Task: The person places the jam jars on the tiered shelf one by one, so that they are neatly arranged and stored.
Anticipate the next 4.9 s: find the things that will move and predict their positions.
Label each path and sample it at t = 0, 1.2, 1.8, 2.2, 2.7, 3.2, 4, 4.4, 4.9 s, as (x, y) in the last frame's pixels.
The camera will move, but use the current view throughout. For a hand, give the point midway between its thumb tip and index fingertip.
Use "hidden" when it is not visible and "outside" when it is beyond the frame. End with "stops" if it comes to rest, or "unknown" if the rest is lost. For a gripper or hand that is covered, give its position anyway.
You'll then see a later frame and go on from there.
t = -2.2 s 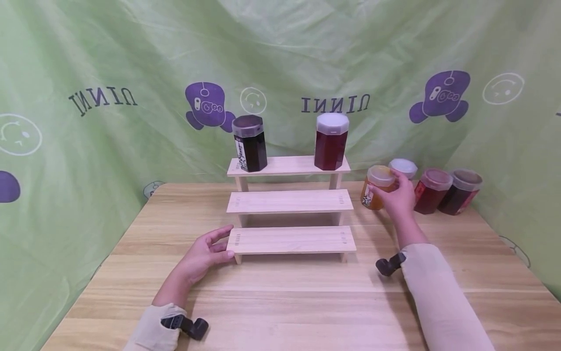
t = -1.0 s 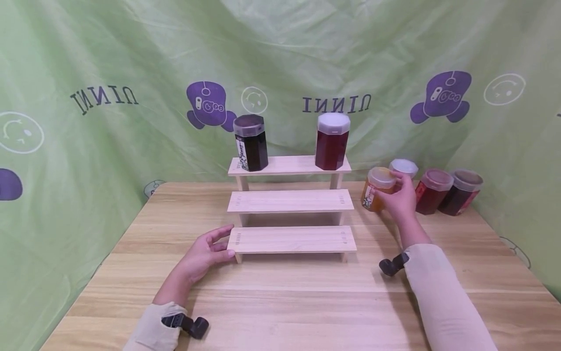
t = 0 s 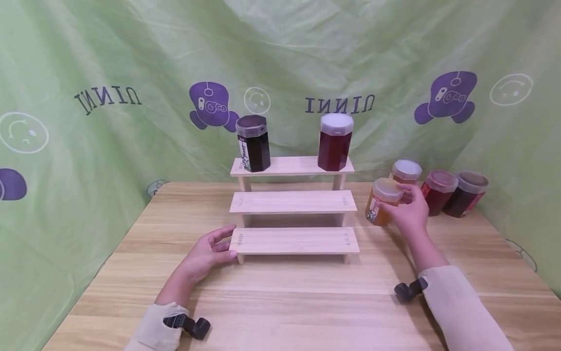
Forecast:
orange jam jar with translucent lid: (383, 202) (385, 208) (386, 206) (387, 205) (387, 202) (382, 198) (369, 193) (356, 194) (340, 195)
right hand: (392, 193) (395, 199) (395, 198) (396, 197) (395, 194) (391, 190) (378, 183) (363, 182) (347, 182)

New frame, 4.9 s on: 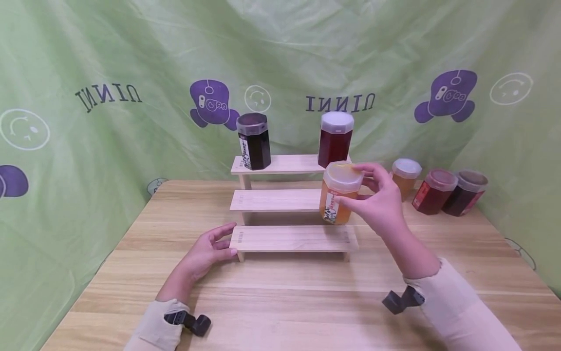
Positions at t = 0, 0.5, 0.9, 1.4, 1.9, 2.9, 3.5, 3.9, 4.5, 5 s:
orange jam jar with translucent lid: (340, 193) (323, 195) (309, 196) (294, 194) (284, 189) (269, 181) (258, 180) (255, 181) stops
right hand: (347, 181) (327, 184) (314, 185) (297, 183) (288, 178) (270, 170) (259, 169) (255, 170) (260, 169) (268, 179)

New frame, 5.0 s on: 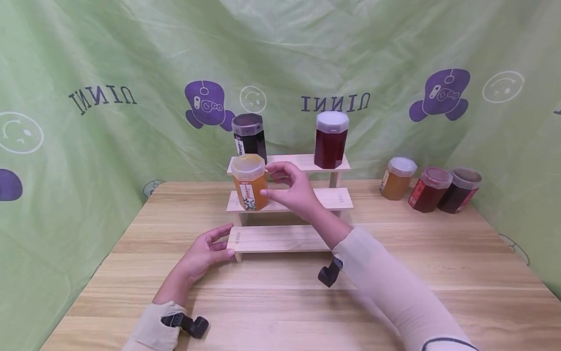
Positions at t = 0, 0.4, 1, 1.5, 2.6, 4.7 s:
right hand: (264, 179) (273, 190) (289, 201) (303, 207) (342, 209) (418, 185)

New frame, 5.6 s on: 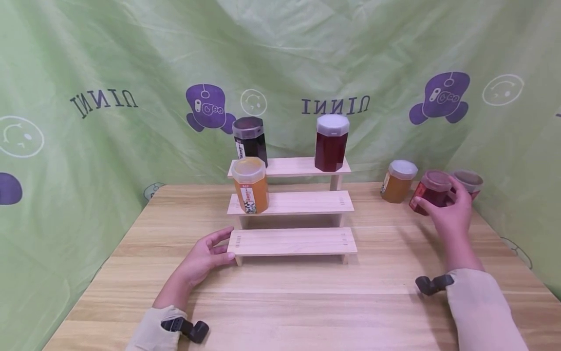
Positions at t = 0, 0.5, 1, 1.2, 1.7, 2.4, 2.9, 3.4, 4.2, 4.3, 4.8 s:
red jam jar with pinkish lid: (430, 193) (431, 193) (429, 193) (427, 194) (427, 195) (425, 201) (423, 203) (418, 203) (411, 205) stops
right hand: (438, 186) (436, 186) (437, 187) (435, 188) (434, 189) (434, 192) (432, 194) (427, 194) (421, 197) (421, 197) (416, 198)

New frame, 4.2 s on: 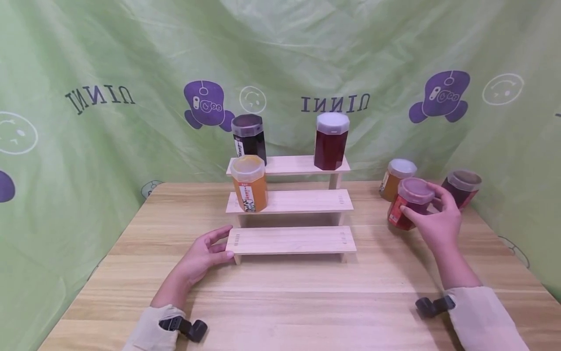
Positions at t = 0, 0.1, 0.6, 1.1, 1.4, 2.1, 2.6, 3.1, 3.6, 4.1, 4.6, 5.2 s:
red jam jar with pinkish lid: (410, 204) (410, 204) (407, 204) (399, 203) (397, 202) (389, 194) (379, 188) (366, 187) (353, 188) (343, 185) (338, 182) (335, 180)
right hand: (420, 196) (420, 196) (416, 197) (407, 196) (405, 195) (398, 186) (387, 178) (372, 177) (359, 178) (349, 174) (343, 172) (341, 171)

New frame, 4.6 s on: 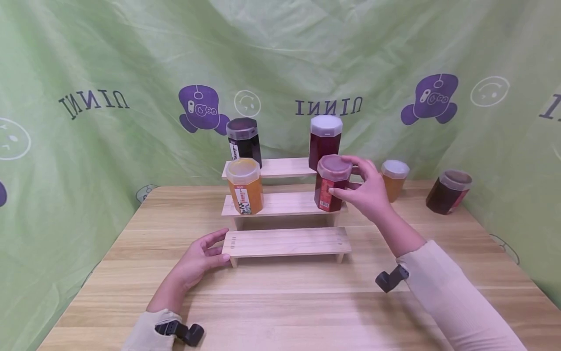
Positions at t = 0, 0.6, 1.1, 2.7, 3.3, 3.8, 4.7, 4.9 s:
right hand: (338, 174) (335, 173) (344, 179) (379, 196) (391, 193) (402, 192) (404, 179) (404, 177)

